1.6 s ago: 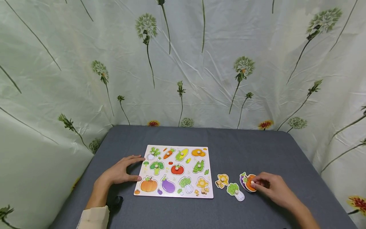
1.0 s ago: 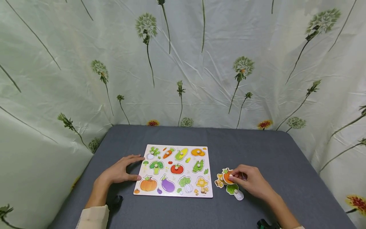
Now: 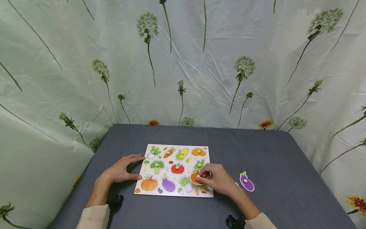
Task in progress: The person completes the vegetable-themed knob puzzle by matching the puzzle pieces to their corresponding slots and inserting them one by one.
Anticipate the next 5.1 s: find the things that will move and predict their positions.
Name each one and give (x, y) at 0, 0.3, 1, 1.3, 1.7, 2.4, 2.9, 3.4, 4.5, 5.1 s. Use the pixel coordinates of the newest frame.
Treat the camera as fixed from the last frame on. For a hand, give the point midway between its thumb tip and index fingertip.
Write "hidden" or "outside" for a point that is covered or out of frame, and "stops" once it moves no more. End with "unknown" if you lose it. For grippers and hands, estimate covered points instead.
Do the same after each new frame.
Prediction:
orange pumpkin puzzle piece: (198, 178) (189, 177) (169, 180) (161, 182) (154, 184) (149, 184) stops
right hand: (195, 180) (186, 180) (166, 182) (159, 185) (151, 186) (147, 186) (145, 185) (144, 186) (174, 175) (206, 171)

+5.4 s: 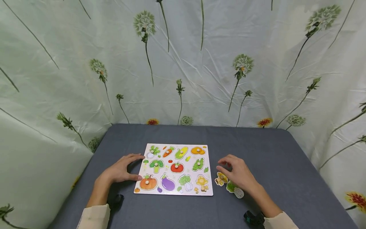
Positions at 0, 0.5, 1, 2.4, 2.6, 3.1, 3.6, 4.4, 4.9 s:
purple eggplant puzzle piece: (245, 180) (245, 180) (246, 180) (222, 168) (213, 168) (193, 170) (178, 176) (167, 182) (167, 182)
right hand: (216, 168) (235, 173) (241, 179) (220, 171) (211, 172) (191, 174) (175, 179) (164, 184) (163, 184)

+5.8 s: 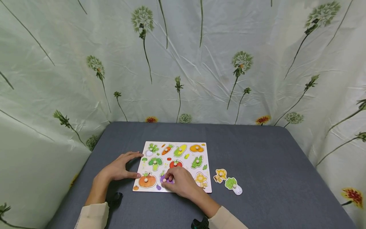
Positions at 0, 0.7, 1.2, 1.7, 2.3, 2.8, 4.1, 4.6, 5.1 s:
green and white cabbage puzzle piece: (233, 186) (233, 186) (233, 186) (233, 186) (233, 186) (233, 185) (231, 183) (230, 176) (220, 172)
right hand: (161, 184) (178, 172) (197, 168) (216, 172) (227, 183) (231, 189) (231, 187) (230, 181) (220, 176)

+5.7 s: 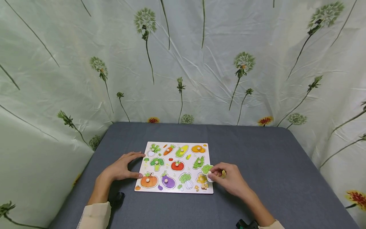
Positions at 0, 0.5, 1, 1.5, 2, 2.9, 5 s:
green and white cabbage puzzle piece: (209, 172) (199, 173) (191, 177) (187, 180) stops
right hand: (208, 176) (198, 177) (189, 181) (186, 184) (185, 185) (185, 184) (221, 172)

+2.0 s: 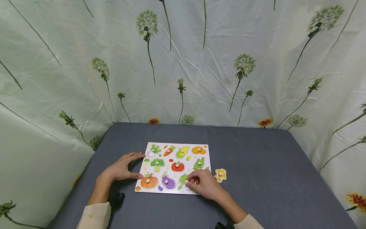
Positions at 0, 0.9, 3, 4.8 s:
right hand: (185, 186) (185, 185) (221, 173) (223, 176)

